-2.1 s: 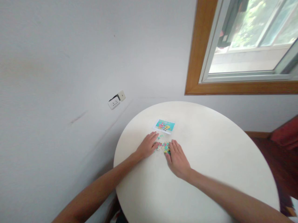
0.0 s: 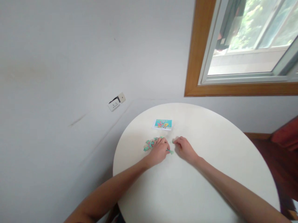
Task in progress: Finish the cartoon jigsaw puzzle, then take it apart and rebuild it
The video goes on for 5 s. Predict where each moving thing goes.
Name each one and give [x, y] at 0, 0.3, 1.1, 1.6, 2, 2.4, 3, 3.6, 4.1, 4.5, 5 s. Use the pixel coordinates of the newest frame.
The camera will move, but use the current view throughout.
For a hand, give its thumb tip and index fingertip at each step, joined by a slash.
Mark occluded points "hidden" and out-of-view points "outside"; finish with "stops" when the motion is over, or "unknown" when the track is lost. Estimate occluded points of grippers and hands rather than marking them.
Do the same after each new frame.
pile of jigsaw pieces: [154, 144] [154, 144] [158, 144] [157, 143] [158, 143] [153, 142] [145, 140] [145, 140] [145, 141] [146, 141] [154, 140]
left hand: [169, 152]/[169, 151] [168, 151]/[169, 152] [153, 139]/[155, 137] [159, 151]/[157, 136] [161, 144]/[164, 138] [159, 143]/[161, 137] [177, 143]/[177, 133] [177, 143]/[179, 135] [149, 130]/[152, 126] [145, 136]/[145, 131] [157, 138]/[157, 132]
right hand: [179, 145]/[174, 145] [175, 152]/[174, 155] [167, 139]/[165, 139] [164, 132]/[162, 128] [166, 131]/[164, 126] [165, 129]/[165, 125] [191, 139]/[190, 133] [189, 141]/[189, 133] [175, 135]/[173, 129] [157, 134]/[156, 127] [164, 134]/[164, 127]

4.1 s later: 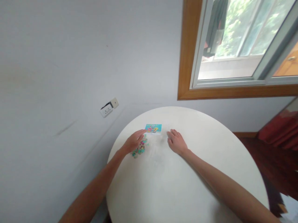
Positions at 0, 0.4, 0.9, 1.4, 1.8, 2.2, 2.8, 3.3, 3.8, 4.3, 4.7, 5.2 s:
cartoon reference picture card: [153, 128] [153, 128] [153, 128] [156, 127] [156, 126] [180, 131] [215, 144] [216, 140] stops
pile of jigsaw pieces: [140, 147] [141, 147] [149, 146] [148, 148] [149, 148] [155, 152] [179, 161] [175, 160] stops
left hand: [143, 135]/[147, 131] [140, 142]/[140, 136] [152, 143]/[152, 137] [152, 141]/[152, 136] [152, 142]/[153, 138] [159, 146]/[160, 141] [182, 155]/[185, 149] [176, 148]/[180, 149] [175, 145]/[178, 148] [173, 146]/[176, 147] [175, 152]/[176, 151] [173, 151]/[174, 150]
right hand: [170, 139]/[168, 133] [152, 139]/[151, 132] [159, 138]/[159, 131] [158, 128]/[165, 123] [157, 127]/[163, 121] [184, 132]/[187, 121] [222, 145]/[227, 133] [187, 144]/[184, 143] [194, 143]/[192, 138] [211, 150]/[215, 141] [183, 150]/[181, 149] [183, 151]/[182, 150]

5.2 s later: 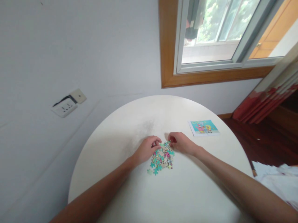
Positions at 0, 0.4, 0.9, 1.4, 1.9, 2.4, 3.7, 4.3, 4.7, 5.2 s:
left hand: [160, 146]/[161, 145] [160, 148]/[160, 146] [154, 140]/[154, 140] [155, 140]/[157, 142] [158, 144]/[163, 142] [159, 145]/[161, 144] [161, 142]/[161, 144] [159, 139]/[164, 138] [161, 142]/[167, 141] [160, 143]/[164, 141]
right hand: [171, 144]/[170, 143] [181, 136]/[179, 137] [180, 133]/[178, 135] [174, 143]/[172, 145] [175, 149]/[171, 151] [181, 148]/[181, 151] [178, 142]/[166, 139] [166, 143]/[166, 143] [172, 134]/[173, 137] [182, 145]/[184, 149]

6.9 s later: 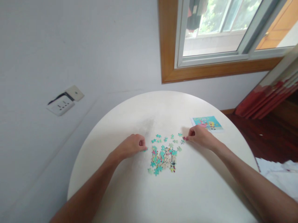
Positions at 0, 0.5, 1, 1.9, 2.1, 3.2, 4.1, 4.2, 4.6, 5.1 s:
left hand: [146, 148]/[142, 149] [154, 148]/[156, 149] [153, 149]/[153, 148] [147, 140]/[147, 141] [146, 142]/[145, 143] [151, 150]/[151, 153] [147, 156]/[146, 158] [146, 158]/[145, 160] [150, 151]/[146, 153] [155, 159]/[155, 155]
right hand: [185, 138]/[189, 140] [167, 154]/[167, 156] [171, 142]/[172, 148] [176, 139]/[176, 144] [176, 141]/[177, 145] [177, 150]/[178, 151] [190, 146]/[191, 149] [194, 149]/[194, 153] [193, 142]/[192, 145] [188, 145]/[188, 145]

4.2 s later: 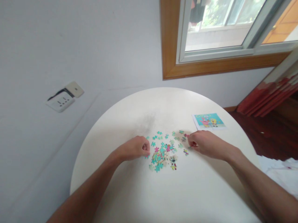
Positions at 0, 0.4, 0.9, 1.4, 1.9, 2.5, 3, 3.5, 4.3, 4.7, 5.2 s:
left hand: [147, 154]/[146, 156] [151, 147]/[147, 150] [156, 155]/[156, 152] [154, 158]/[153, 158] [153, 158]/[153, 158] [159, 158]/[158, 158] [157, 163]/[159, 158] [157, 162]/[158, 158] [148, 154]/[149, 153] [149, 153]/[153, 151] [133, 150]/[135, 153]
right hand: [195, 146]/[195, 150] [195, 139]/[194, 142] [190, 142]/[189, 142] [167, 160]/[169, 159] unknown

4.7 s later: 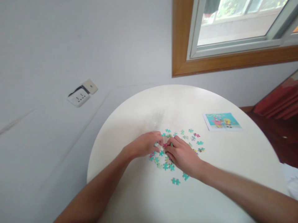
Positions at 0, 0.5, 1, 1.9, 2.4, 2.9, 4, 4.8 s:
dark patterned jigsaw piece: hidden hidden hidden [184, 158] [187, 154] [195, 171] stops
left hand: [158, 149]/[161, 147] [142, 146]/[144, 148] [145, 156]/[146, 154] [169, 152]/[173, 151] [171, 151]/[170, 151] [167, 168]/[166, 174] [172, 159]/[170, 159] [180, 151]/[178, 154]
right hand: [167, 152]/[166, 153] [183, 139]/[183, 145] [215, 144]/[216, 146] [186, 159]/[185, 161] [191, 155]/[195, 163] [199, 168]/[199, 173] [191, 157]/[193, 164] [180, 155]/[183, 156]

